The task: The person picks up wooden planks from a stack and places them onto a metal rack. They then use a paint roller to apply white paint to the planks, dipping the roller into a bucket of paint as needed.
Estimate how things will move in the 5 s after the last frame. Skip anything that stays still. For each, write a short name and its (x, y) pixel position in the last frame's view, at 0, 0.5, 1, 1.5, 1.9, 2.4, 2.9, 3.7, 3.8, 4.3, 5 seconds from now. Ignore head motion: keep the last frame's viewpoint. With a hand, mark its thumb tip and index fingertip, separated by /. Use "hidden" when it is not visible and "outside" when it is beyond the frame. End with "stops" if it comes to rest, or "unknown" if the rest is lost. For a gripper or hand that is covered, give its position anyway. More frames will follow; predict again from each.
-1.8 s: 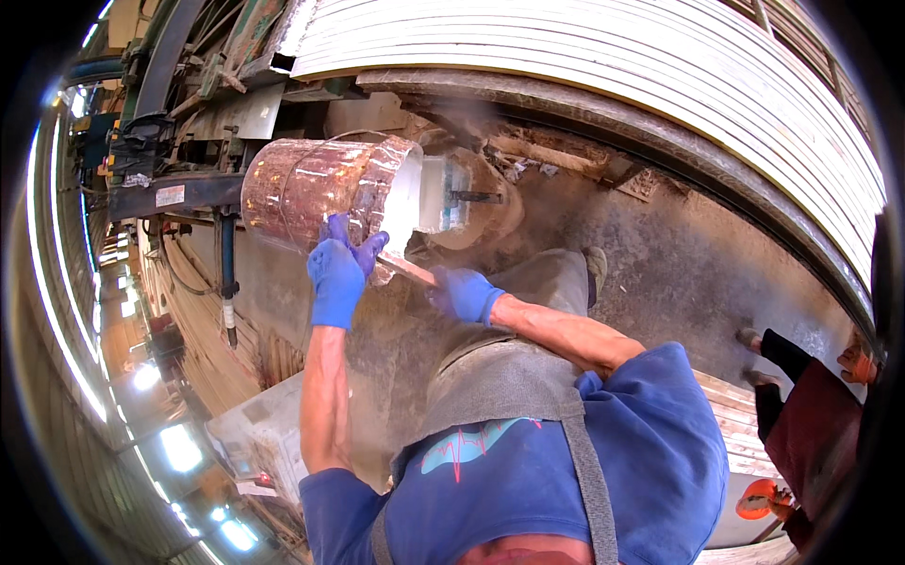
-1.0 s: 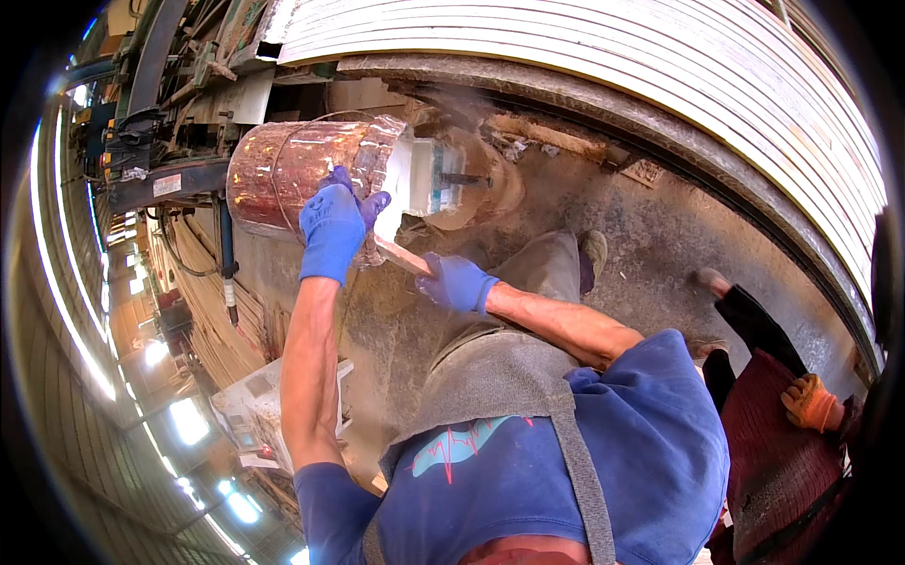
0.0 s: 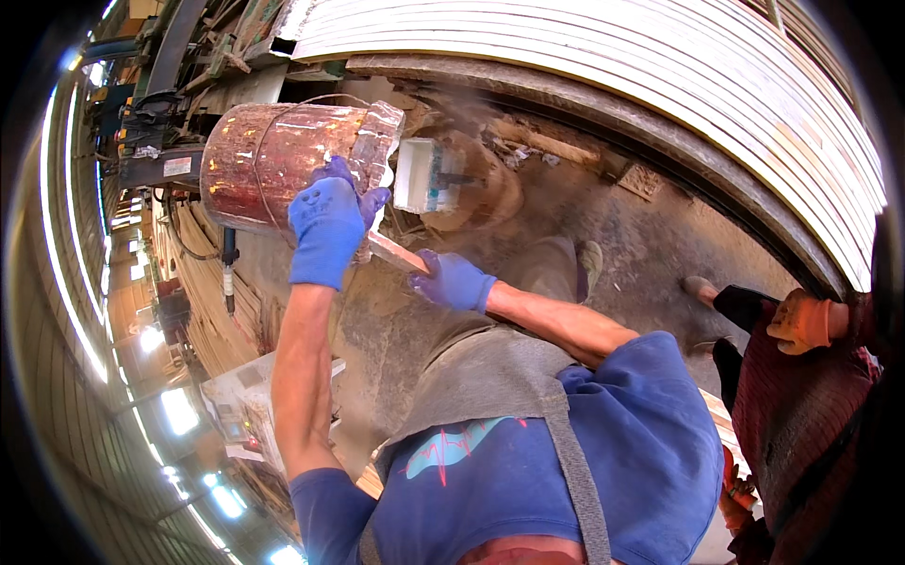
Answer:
left hand: (382, 196)/(334, 171) (389, 199)/(343, 176) (396, 200)/(349, 176) (397, 200)/(349, 177) (395, 202)/(351, 183) (390, 202)/(346, 178) (387, 202)/(346, 181) (388, 200)/(352, 183) (391, 198)/(347, 181) (386, 198)/(348, 178) (388, 195)/(346, 173)
right hand: (414, 282)/(423, 269) (419, 278)/(425, 261) (422, 271)/(426, 254) (422, 267)/(425, 241) (421, 265)/(425, 243) (419, 261)/(425, 245) (417, 259)/(421, 246) (416, 261)/(421, 244) (416, 262)/(420, 246) (416, 263)/(421, 249) (415, 263)/(421, 254)

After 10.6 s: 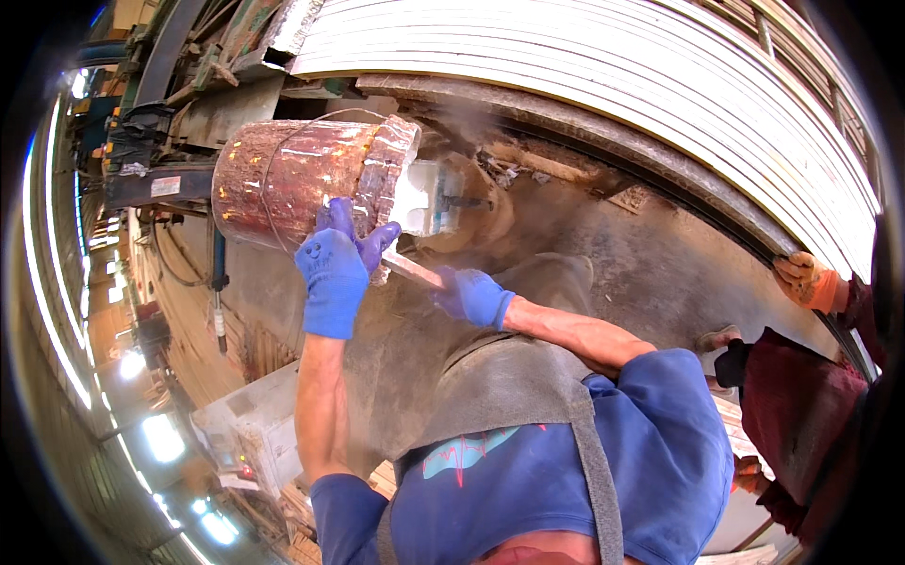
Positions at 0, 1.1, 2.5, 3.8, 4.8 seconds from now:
paint-stained reddish-brown bucket: (314, 184) (338, 194) (341, 193) (319, 202) (267, 234)
long wooden stirring stick: (416, 271) (406, 241) (514, 310) (471, 300) (422, 269)
left hand: (394, 227)/(340, 204) (324, 186)/(310, 184) (318, 180)/(308, 185) (293, 214)/(281, 211) (310, 239)/(307, 242)
right hand: (433, 296)/(443, 286) (407, 272)/(407, 254) (544, 380)/(546, 348) (431, 324)/(438, 327) (382, 292)/(388, 294)

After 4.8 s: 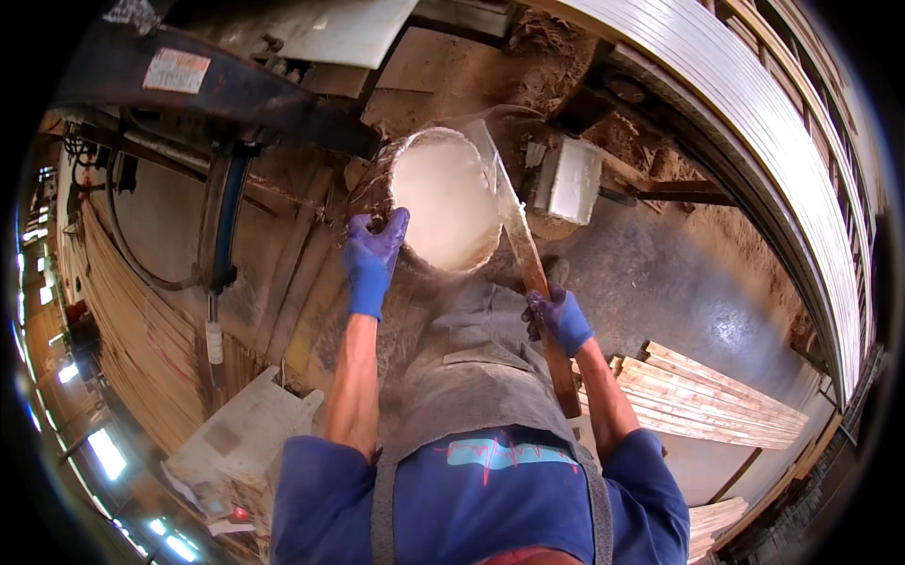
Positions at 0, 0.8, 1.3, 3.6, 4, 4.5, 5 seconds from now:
paint-stained reddish-brown bucket: (434, 201) (415, 199) (415, 192) (442, 193) stops
long wooden stirring stick: (526, 261) (492, 283) (364, 183) stops
paint roller with rectangular reservoir: (568, 181) (568, 181) (568, 181) (788, 159) (850, 205) (819, 132) (840, 178)
left hand: (402, 216)/(375, 220) (408, 218)/(395, 216) (385, 210)/(381, 207) (586, 313)/(589, 315) (654, 309)/(655, 311) (709, 312)/(705, 309) (791, 309)/(789, 309)
right hand: (532, 294)/(530, 295) (487, 299)/(489, 296) (462, 276)/(459, 271) (799, 204)/(789, 188) (847, 228)/(846, 226) (828, 155)/(818, 148) (846, 197)/(839, 191)

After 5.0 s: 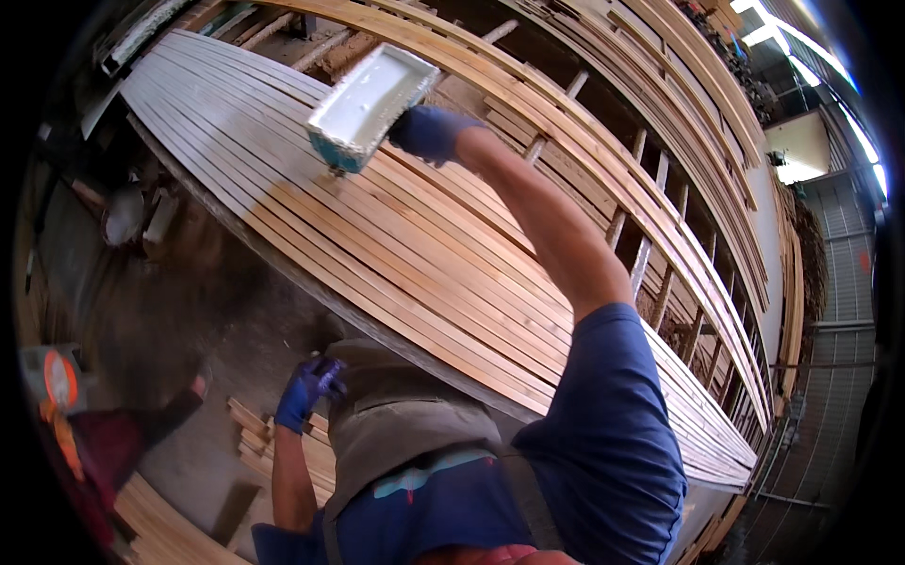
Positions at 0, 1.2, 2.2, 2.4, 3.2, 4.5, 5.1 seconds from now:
paint roller with rectangular reservoir: (371, 109) (699, 378) (739, 435) (734, 437) (749, 447) (754, 452) (758, 457)
left hand: (337, 367)/(345, 369) (539, 508)/(534, 505) (628, 521)/(626, 518) (632, 527)/(629, 524) (663, 518)/(661, 517) (683, 522)/(682, 523) (701, 511)/(700, 511)
right hand: (391, 133)/(395, 139) (706, 398)/(702, 389) (738, 443)/(738, 437) (738, 446)/(736, 441) (748, 453)/(747, 451) (753, 462)/(752, 460) (758, 461)/(757, 459)

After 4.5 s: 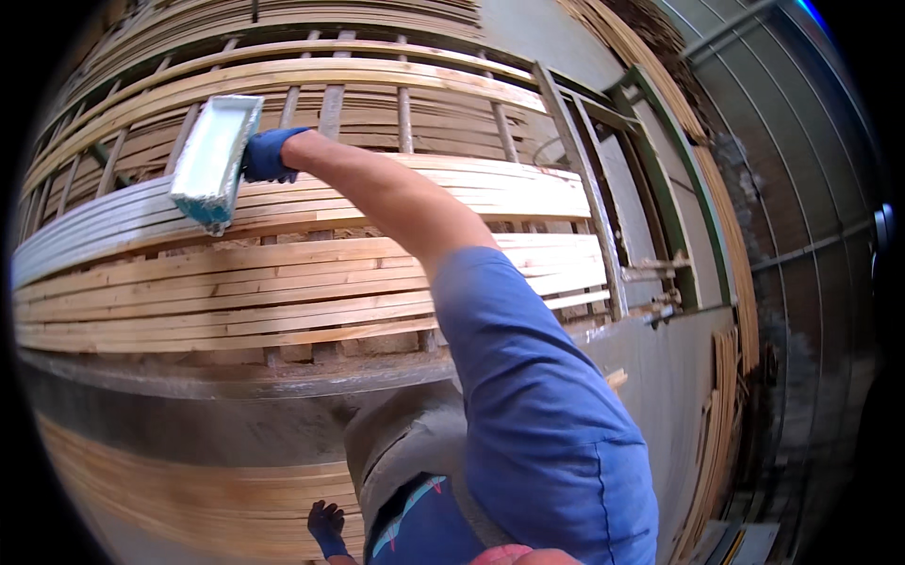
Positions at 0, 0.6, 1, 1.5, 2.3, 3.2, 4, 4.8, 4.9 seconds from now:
paint roller with rectangular reservoir: (216, 160) (531, 161) (587, 172) (607, 182) (603, 215) (234, 268) (614, 235) (343, 311) (323, 322)
bunch of long wooden planks: (141, 212) (141, 212) (141, 212) (330, 203) (305, 228) stops
left hand: (316, 501)/(321, 502) (446, 445)/(448, 445) (485, 422)/(495, 432) (517, 160)/(492, 156) (471, 231)/(452, 213) (454, 456)/(449, 448) (487, 429)/(486, 427) (448, 468)/(453, 465) (441, 466)/(444, 462)
right hand: (248, 182)/(257, 179) (554, 175)/(547, 170) (608, 187)/(603, 185) (626, 196)/(625, 193) (622, 228)/(618, 221) (273, 260)/(260, 249) (630, 248)/(624, 243) (398, 308)/(395, 304) (371, 328)/(365, 316)

